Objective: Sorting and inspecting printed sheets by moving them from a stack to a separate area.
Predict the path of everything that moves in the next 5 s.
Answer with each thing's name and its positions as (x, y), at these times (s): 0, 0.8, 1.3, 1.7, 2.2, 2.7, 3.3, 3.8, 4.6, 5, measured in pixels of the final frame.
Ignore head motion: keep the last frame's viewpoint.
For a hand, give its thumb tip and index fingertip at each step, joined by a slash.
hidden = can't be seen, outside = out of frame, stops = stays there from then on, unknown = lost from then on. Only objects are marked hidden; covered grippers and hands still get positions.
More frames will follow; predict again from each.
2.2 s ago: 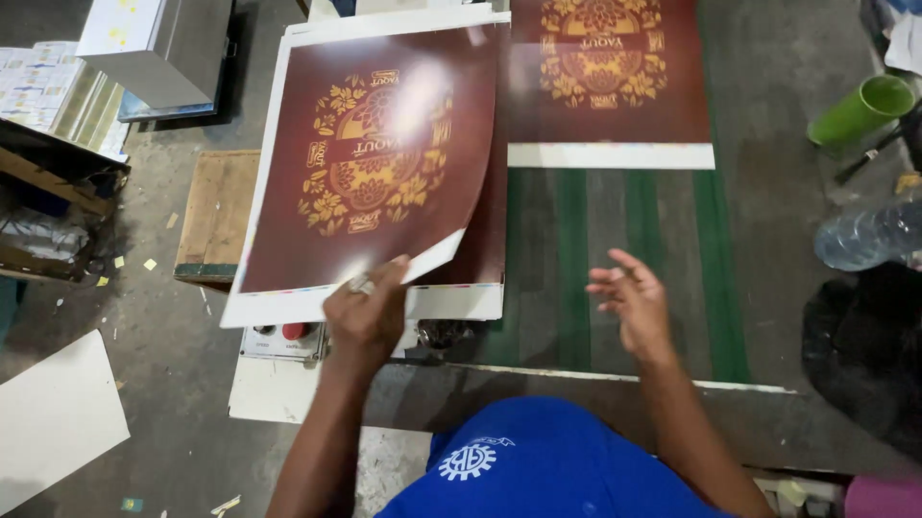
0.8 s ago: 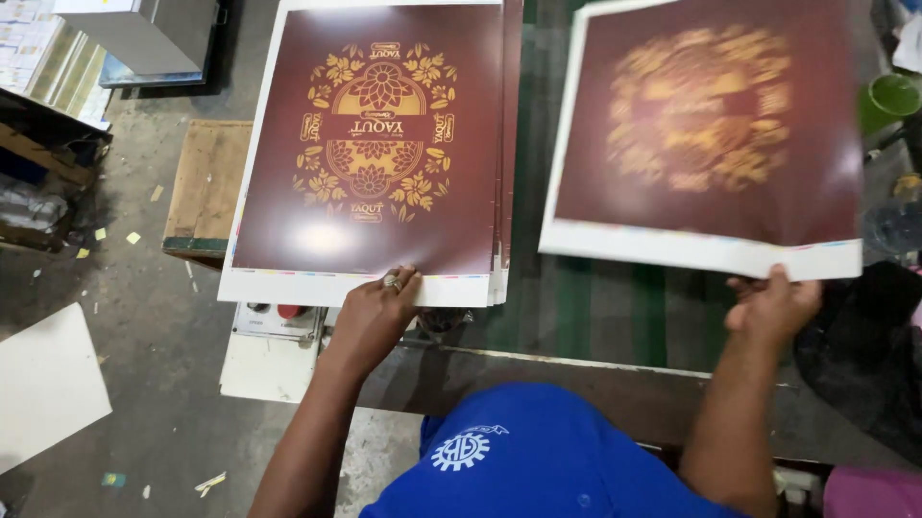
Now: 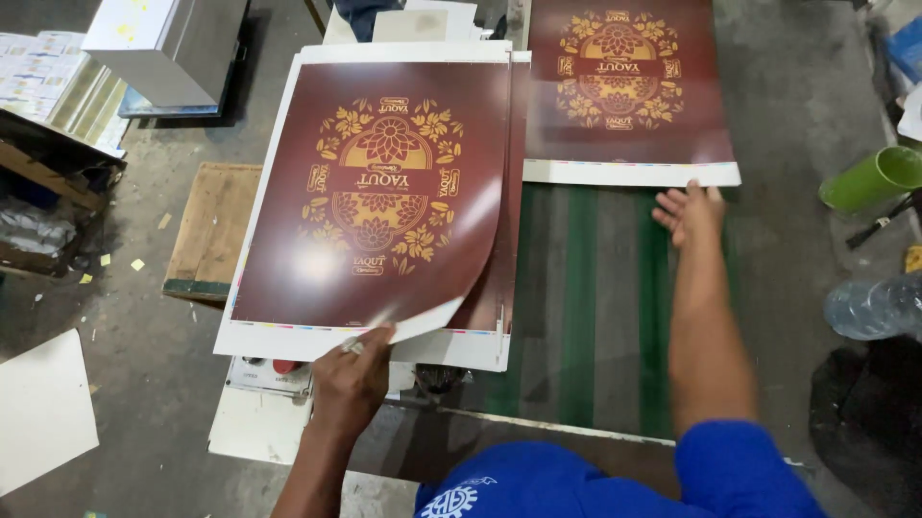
maroon and gold printed sheet: (380, 187) (701, 283) (654, 240) (692, 217) (692, 217) hidden hidden hidden hidden hidden
maroon and gold printed sheet: hidden (401, 180) (389, 208) (384, 214) (524, 234) (666, 262) (640, 182) (681, 187) hidden hidden
maroon and gold printed sheet: hidden hidden hidden hidden (331, 211) (331, 211) (389, 236) (478, 272) (680, 314) (652, 256)
maroon and gold printed sheet: hidden hidden hidden hidden hidden hidden hidden (306, 219) (391, 207) (393, 223)
left hand: (385, 343)/(390, 326) (479, 370)/(452, 298) (411, 362)/(423, 335) (383, 359)/(397, 332) (552, 410)/(554, 367) (428, 371)/(427, 322) (402, 379)/(413, 355) (549, 407)/(556, 374) (412, 338)/(417, 326) (422, 353)/(427, 338)
right hand: (692, 181)/(691, 179) (730, 358)/(740, 340) (698, 300)/(701, 291) (682, 271)/(683, 260) (601, 353)/(598, 337) (736, 405)/(746, 388) (699, 304)/(688, 299) (565, 389)/(556, 370) (764, 443)/(776, 428) (714, 345)/(714, 336)

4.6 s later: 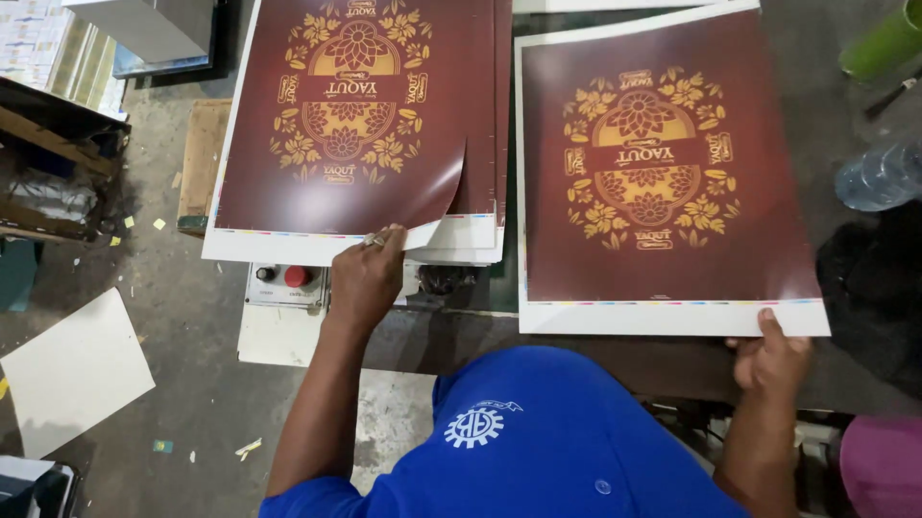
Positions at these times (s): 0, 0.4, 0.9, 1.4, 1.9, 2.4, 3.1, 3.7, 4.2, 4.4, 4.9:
maroon and gold printed sheet: (651, 165) (620, 115) (577, 70) (577, 70) hidden hidden hidden hidden hidden hidden hidden
maroon and gold printed sheet: (350, 101) (353, 113) (378, 138) (541, 134) (635, 176) (616, 118) (637, 73) hidden hidden hidden hidden
maroon and gold printed sheet: hidden hidden (215, 172) (215, 172) (215, 172) (355, 136) (427, 154) (639, 160) (660, 157) (660, 138) (618, 53)
left hand: (398, 244)/(401, 232) (409, 257)/(412, 241) (490, 284)/(483, 253) (466, 252)/(454, 215) (428, 255)/(416, 216) (418, 261)/(413, 237) (534, 300)/(537, 277) (454, 260)/(414, 201) (431, 264)/(416, 223) (419, 251)/(418, 234) (410, 265)/(412, 245)
right hand: (762, 311)/(774, 296) (708, 228)/(709, 221) (586, 268)/(583, 243) (687, 268)/(695, 247) (758, 327)/(769, 310) (719, 228)/(714, 224) (564, 276)/(551, 269) (753, 315)/(761, 297) (750, 303)/(763, 290) (742, 283)/(752, 272) (700, 160)/(703, 152)

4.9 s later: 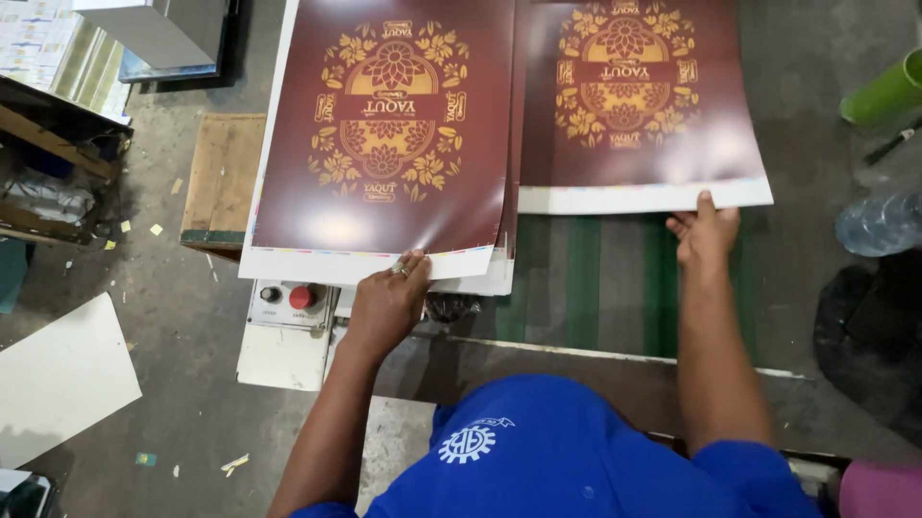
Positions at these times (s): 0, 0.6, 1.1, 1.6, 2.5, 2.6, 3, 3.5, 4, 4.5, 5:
maroon and gold printed sheet: (631, 86) (637, 31) hidden hidden hidden hidden hidden hidden hidden hidden hidden
maroon and gold printed sheet: (389, 118) (440, 141) (622, 169) (704, 176) (716, 7) outside outside outside hidden hidden hidden
maroon and gold printed sheet: hidden (293, 117) (293, 117) (415, 126) (420, 125) (419, 126) (521, 152) (672, 136) (638, 93) (643, 37) hidden
maroon and gold printed sheet: hidden hidden hidden hidden hidden hidden (340, 147) (340, 147) (411, 132) (472, 159) (643, 166)
left hand: (420, 280)/(423, 260) (528, 297)/(523, 273) (497, 273)/(471, 216) (472, 280)/(459, 249) (459, 274)/(459, 256) (448, 271)/(449, 251) (604, 300)/(593, 280) (478, 286)/(451, 229) (444, 265)/(445, 259) (562, 309)/(556, 284) (482, 284)/(448, 222)
right hand: (706, 191)/(709, 183) (539, 317)/(530, 288) (718, 335)/(728, 326) (736, 300)/(744, 291) (697, 117)/(682, 121) (676, 154)/(671, 158) (558, 307)/(557, 291) (712, 280)/(712, 268) (674, 201)/(669, 197) (572, 298)/(561, 281) (743, 308)/(750, 291)

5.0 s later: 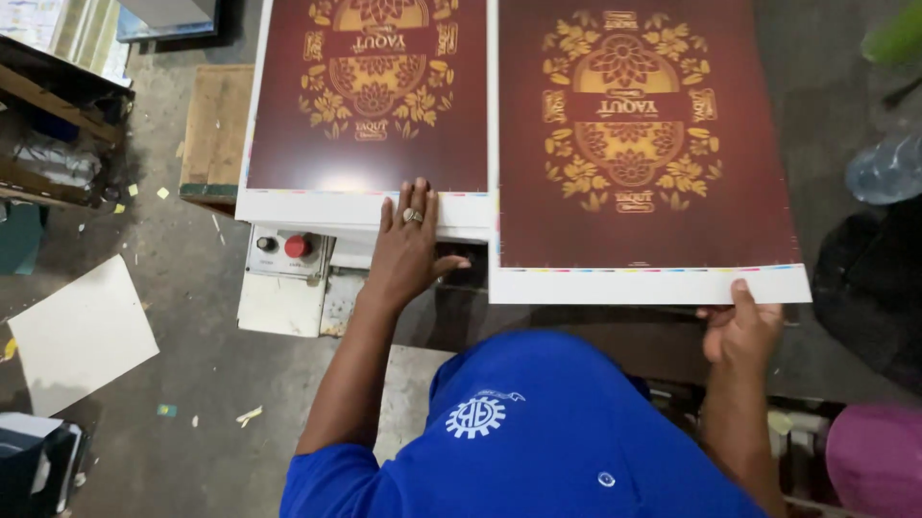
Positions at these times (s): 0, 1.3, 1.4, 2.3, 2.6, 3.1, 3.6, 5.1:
maroon and gold printed sheet: (634, 127) (642, 34) (642, 34) hidden hidden hidden hidden hidden
maroon and gold printed sheet: (375, 79) (405, 101) (436, 117) (659, 155) (648, 127) (661, 37) (661, 37) hidden
maroon and gold printed sheet: hidden (268, 109) (268, 109) (268, 109) (268, 109) (389, 79) (487, 118) (637, 54)
maroon and gold printed sheet: hidden hidden hidden hidden hidden hidden (298, 93) (403, 98)
left hand: (466, 255)/(429, 191) (458, 243)/(458, 221) (517, 268)/(515, 243) (439, 234)/(432, 187) (440, 247)/(428, 190) (410, 222)/(410, 203) (556, 289)/(554, 249) (451, 249)/(455, 221)
right hand: (738, 278)/(746, 260) (600, 246)/(597, 224) (572, 269)/(566, 243) (759, 310)/(766, 297) (733, 272)/(741, 260) (702, 170)/(692, 171) (606, 253)/(602, 238) (624, 247)/(619, 229)

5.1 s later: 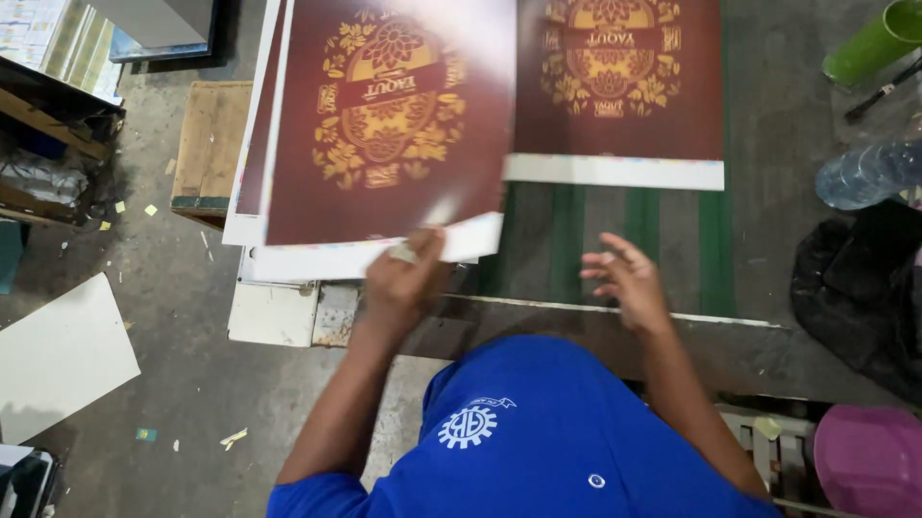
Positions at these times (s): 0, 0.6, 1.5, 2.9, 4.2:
maroon and gold printed sheet: (389, 112) (570, 141) (616, 120) hidden hidden
maroon and gold printed sheet: hidden (344, 102) (375, 107) (637, 158) (631, 77)
maroon and gold printed sheet: hidden hidden hidden (373, 105) (452, 161)
left hand: (438, 258)/(441, 231) (468, 255)/(455, 226) (421, 252)/(423, 229) (430, 247)/(422, 216) (563, 317)/(561, 275)
right hand: (610, 253)/(605, 236) (701, 275)/(706, 263) (700, 236)/(701, 230) (754, 313)/(761, 295) (591, 280)/(582, 267)

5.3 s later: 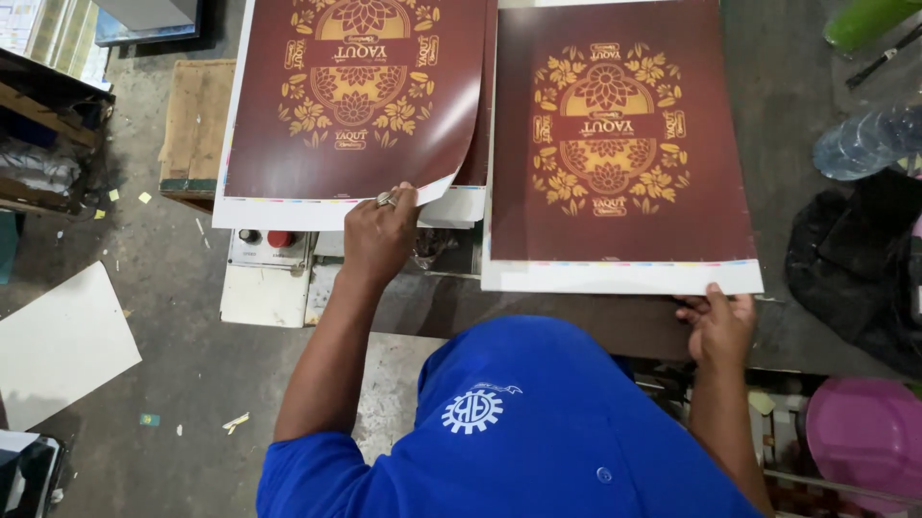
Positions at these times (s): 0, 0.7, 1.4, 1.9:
maroon and gold printed sheet: (612, 137) (603, 54) (603, 54) hidden
maroon and gold printed sheet: (357, 83) (372, 98) (569, 119) (628, 148)
maroon and gold printed sheet: hidden hidden (332, 89) (350, 79)
left hand: (409, 203)/(409, 195) (426, 240)/(429, 214) (459, 231)/(455, 215) (422, 215)/(425, 189)
right hand: (713, 285)/(718, 272) (629, 247)/(628, 228) (707, 255)/(715, 233) (753, 289)/(762, 274)

